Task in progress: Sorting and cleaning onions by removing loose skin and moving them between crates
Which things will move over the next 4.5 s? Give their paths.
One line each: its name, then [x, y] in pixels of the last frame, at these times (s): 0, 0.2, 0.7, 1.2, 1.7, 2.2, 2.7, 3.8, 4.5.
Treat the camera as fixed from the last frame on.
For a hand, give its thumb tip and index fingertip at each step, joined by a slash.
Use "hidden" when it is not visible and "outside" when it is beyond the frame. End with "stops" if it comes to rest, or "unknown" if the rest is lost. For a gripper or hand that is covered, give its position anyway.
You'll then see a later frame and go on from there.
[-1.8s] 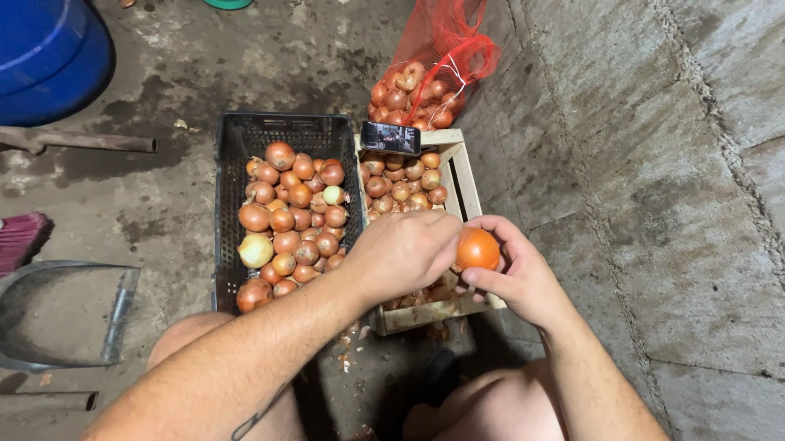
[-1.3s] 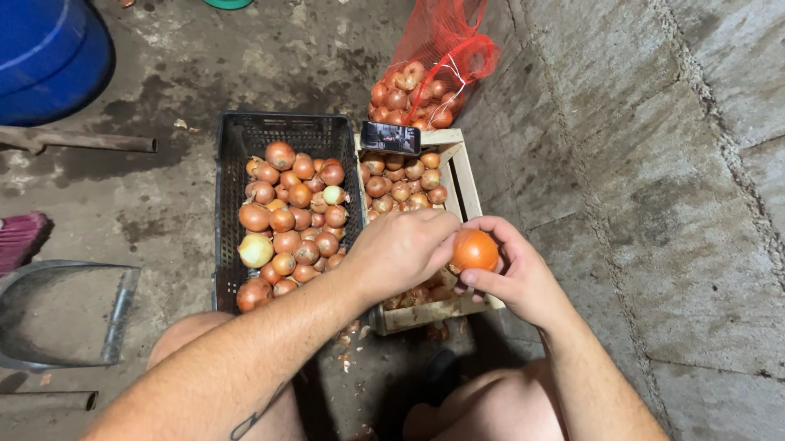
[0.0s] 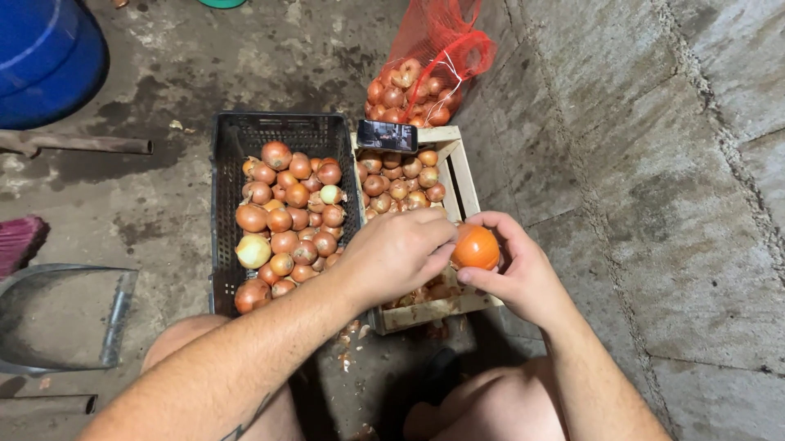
large orange onion: [475, 249] [474, 252] [465, 259] [470, 247] [470, 245] [464, 252] [465, 250] [461, 258] [462, 250]
left hand: [450, 248]/[448, 248] [448, 249]/[449, 251] [418, 216]/[418, 217] [423, 238]/[433, 230] [442, 232]/[454, 215] [454, 252]/[459, 227] [454, 251]/[462, 226] [437, 242]/[454, 233] [447, 241]/[436, 247]
right hand: [460, 271]/[470, 217] [455, 276]/[466, 221] [456, 291]/[457, 226] [465, 280]/[467, 213] [464, 274]/[469, 221] [449, 271]/[464, 226] [451, 268]/[468, 224] [439, 285]/[455, 221] [442, 267]/[460, 217]

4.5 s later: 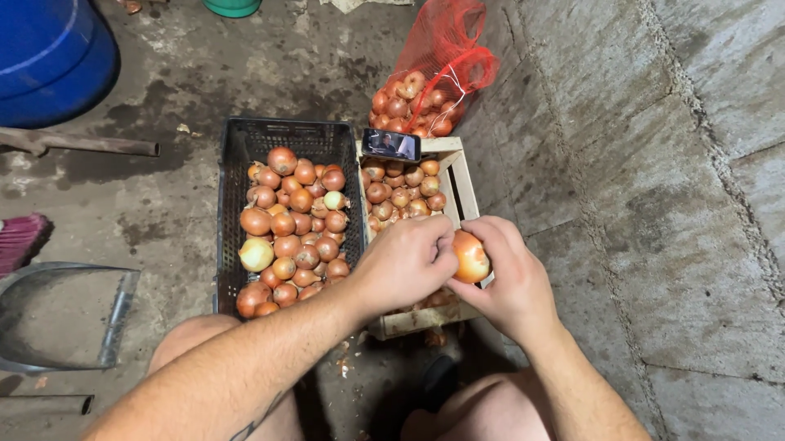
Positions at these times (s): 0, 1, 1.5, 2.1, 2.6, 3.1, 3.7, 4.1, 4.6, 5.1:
large orange onion: [467, 257] [489, 250] [486, 258] stops
left hand: [453, 248]/[442, 254] [433, 244]/[437, 252] [467, 250]/[457, 248] [452, 249]/[447, 252] [453, 251]/[450, 252] [460, 250]/[451, 250] [459, 247]/[453, 250] [463, 249]/[462, 245] [461, 256]/[452, 256] [450, 242]/[460, 241]
right hand: [446, 273]/[466, 226] [489, 273]/[485, 223] [488, 272]/[474, 233] [485, 273]/[474, 234] [482, 275]/[474, 233] [477, 279]/[474, 233] [475, 277]/[476, 230] [480, 276]/[483, 227] [474, 285]/[482, 232] [482, 276]/[470, 227]

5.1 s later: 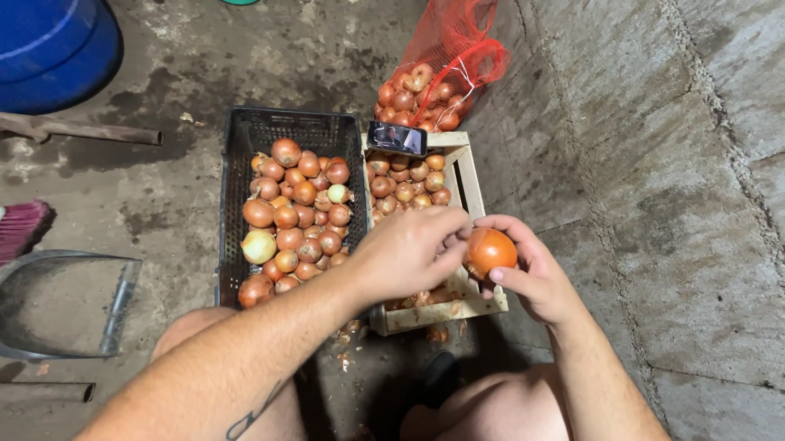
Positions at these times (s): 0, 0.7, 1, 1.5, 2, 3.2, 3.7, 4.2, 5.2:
left hand: [459, 241]/[469, 239] [465, 259]/[454, 262] [459, 257]/[454, 257] [446, 235]/[447, 239] [462, 248]/[466, 236] [470, 253]/[471, 250] [469, 255]/[460, 259] [469, 257]/[464, 252] [460, 235]/[458, 237]

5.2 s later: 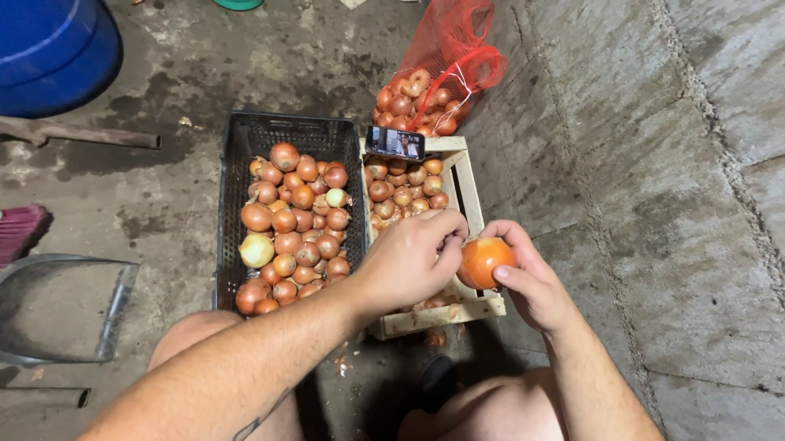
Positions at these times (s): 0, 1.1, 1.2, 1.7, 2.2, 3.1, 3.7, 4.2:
left hand: [458, 239]/[457, 241] [428, 245]/[446, 235] [437, 243]/[453, 235] [459, 249]/[461, 236] [449, 250]/[450, 246] [450, 249]/[456, 241] [452, 243]/[455, 236] [460, 243]/[451, 246]
right hand: [499, 271]/[484, 238] [515, 267]/[479, 228] [515, 272]/[480, 230] [478, 284]/[479, 226] [469, 283]/[478, 229] [468, 284]/[480, 229] [468, 280]/[483, 227] [466, 278]/[485, 227]

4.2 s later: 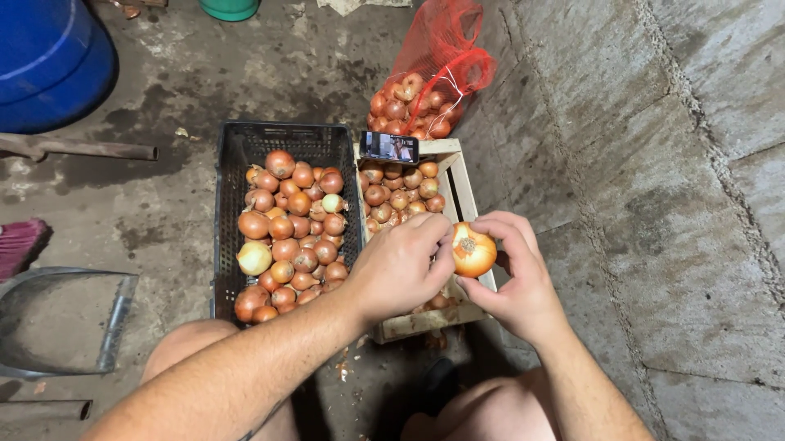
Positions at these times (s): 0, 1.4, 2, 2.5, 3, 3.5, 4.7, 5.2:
large orange onion: [471, 251] [473, 257] [473, 259] [490, 252] [492, 245] [491, 245] [489, 255] [487, 256]
left hand: [450, 245]/[442, 248] [453, 246]/[449, 246] [427, 217]/[425, 219] [433, 220]/[437, 222] [426, 236]/[428, 238] [461, 248]/[452, 248] [452, 243]/[478, 222] [460, 245]/[461, 245]
right hand: [458, 279]/[475, 228] [465, 287]/[471, 229] [477, 288]/[473, 234] [503, 274]/[493, 221] [503, 268]/[500, 216] [487, 270]/[499, 221] [514, 271]/[489, 224] [513, 256]/[475, 228]

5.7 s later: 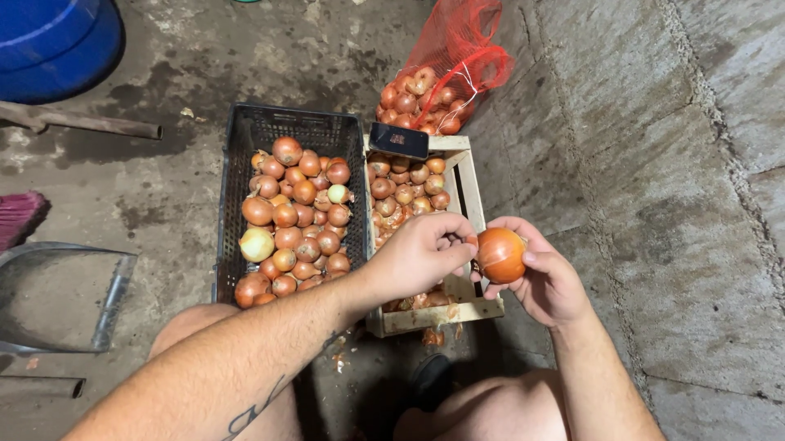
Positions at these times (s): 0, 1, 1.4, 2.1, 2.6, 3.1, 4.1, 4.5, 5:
large orange onion: [500, 255] [499, 251] [496, 251] [502, 248] [516, 244] [496, 274] [337, 259] [265, 160] [265, 160]
left hand: [471, 250]/[477, 252] [469, 260]/[471, 234] [459, 254]/[466, 228] [447, 245]/[460, 235] [442, 240]/[448, 241] [522, 311]/[520, 252] [367, 285]/[361, 249] [287, 224]/[280, 198] [350, 285]/[354, 244]
right hand: [525, 259]/[489, 226] [516, 263]/[495, 220] [510, 267]/[500, 222] [510, 266]/[507, 220] [537, 258]/[518, 216] [504, 239]/[487, 240] [432, 317]/[423, 283] [468, 257]/[469, 214] [438, 193]/[442, 181]

